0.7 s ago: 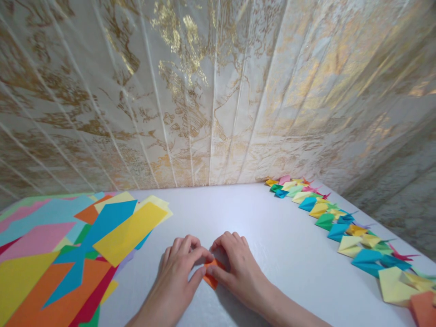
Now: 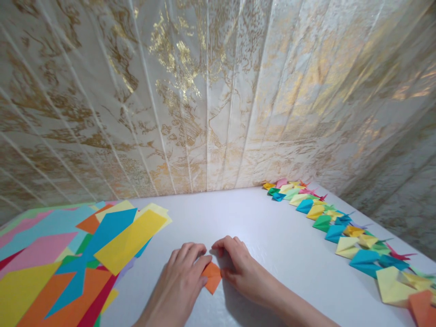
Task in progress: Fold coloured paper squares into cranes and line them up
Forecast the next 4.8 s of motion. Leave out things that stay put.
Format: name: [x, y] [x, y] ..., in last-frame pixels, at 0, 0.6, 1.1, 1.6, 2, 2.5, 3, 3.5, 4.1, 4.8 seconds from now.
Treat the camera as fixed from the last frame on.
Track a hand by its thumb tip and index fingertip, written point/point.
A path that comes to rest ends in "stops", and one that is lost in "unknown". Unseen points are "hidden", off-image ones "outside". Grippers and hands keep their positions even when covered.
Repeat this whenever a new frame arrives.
orange origami paper: [213, 276] [211, 265] [214, 263] [213, 262] [213, 263] [212, 263] [213, 264] [211, 263] [209, 254] [209, 258]
left hand: [200, 276]/[214, 265] [202, 270]/[207, 266] [206, 270]/[204, 277] [205, 261]/[204, 271] [201, 262]/[204, 268] [200, 263]/[211, 262] [198, 265]/[211, 262] [203, 269]/[209, 262] [207, 255]/[205, 249] [208, 263]/[208, 256]
right hand: [233, 274]/[215, 255] [218, 267]/[216, 275] [224, 267]/[219, 272] [221, 260]/[222, 266] [222, 260]/[223, 263] [220, 260]/[221, 260] [226, 264]/[219, 255] [220, 267]/[212, 263] [210, 261]/[203, 259] [210, 267]/[202, 261]

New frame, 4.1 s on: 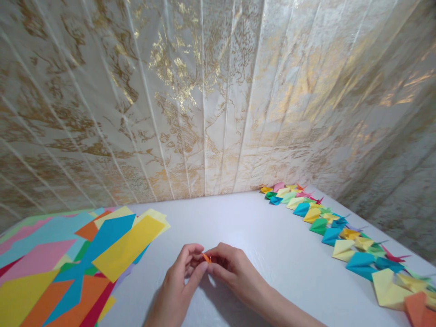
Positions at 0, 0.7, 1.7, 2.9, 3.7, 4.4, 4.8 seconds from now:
orange origami paper: [207, 259] [207, 263] [205, 272] [211, 258] [210, 266] stops
left hand: [205, 260]/[203, 255] [205, 268]/[206, 261] [209, 268]/[202, 267] [207, 274]/[208, 269] [203, 272]/[205, 279] [204, 268]/[198, 275] [209, 267]/[202, 273]
right hand: [208, 267]/[201, 264] [208, 272]/[200, 267] [206, 266]/[209, 267] [214, 261]/[214, 252] [212, 271]/[210, 272] [208, 270]/[211, 268] [213, 263]/[217, 270]

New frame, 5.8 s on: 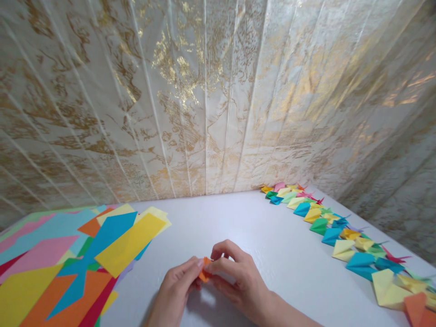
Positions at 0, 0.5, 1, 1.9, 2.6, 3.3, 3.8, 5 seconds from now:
orange origami paper: [205, 270] [208, 265] [210, 263] [206, 267] [208, 266] [210, 254] [208, 263] [211, 267]
right hand: [209, 276]/[203, 275] [211, 266]/[216, 271] [209, 269]/[213, 261] [211, 265]/[214, 265] [211, 266]/[209, 268] [221, 249]/[222, 253] [212, 265]/[216, 260] [223, 263]/[211, 254]

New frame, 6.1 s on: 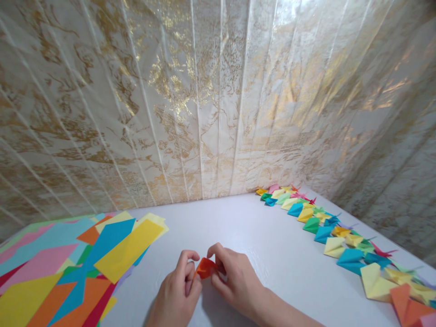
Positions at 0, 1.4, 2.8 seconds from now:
orange origami paper: [206, 268] [212, 282] [278, 208]
left hand: [195, 275]/[198, 266] [198, 269]/[198, 257] [202, 269]/[201, 268]
right hand: [215, 274]/[207, 265] [210, 277]/[215, 278] [277, 193]/[277, 199]

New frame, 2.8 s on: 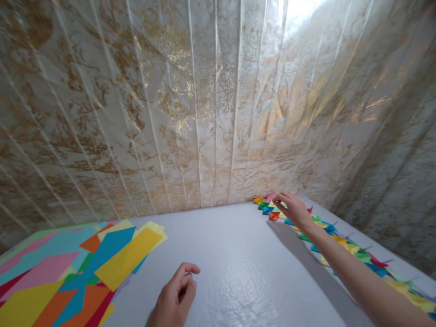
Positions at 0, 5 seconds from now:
pale yellow paper square: [155, 226] [215, 284]
right hand: [273, 202]/[273, 208] outside/[232, 299]

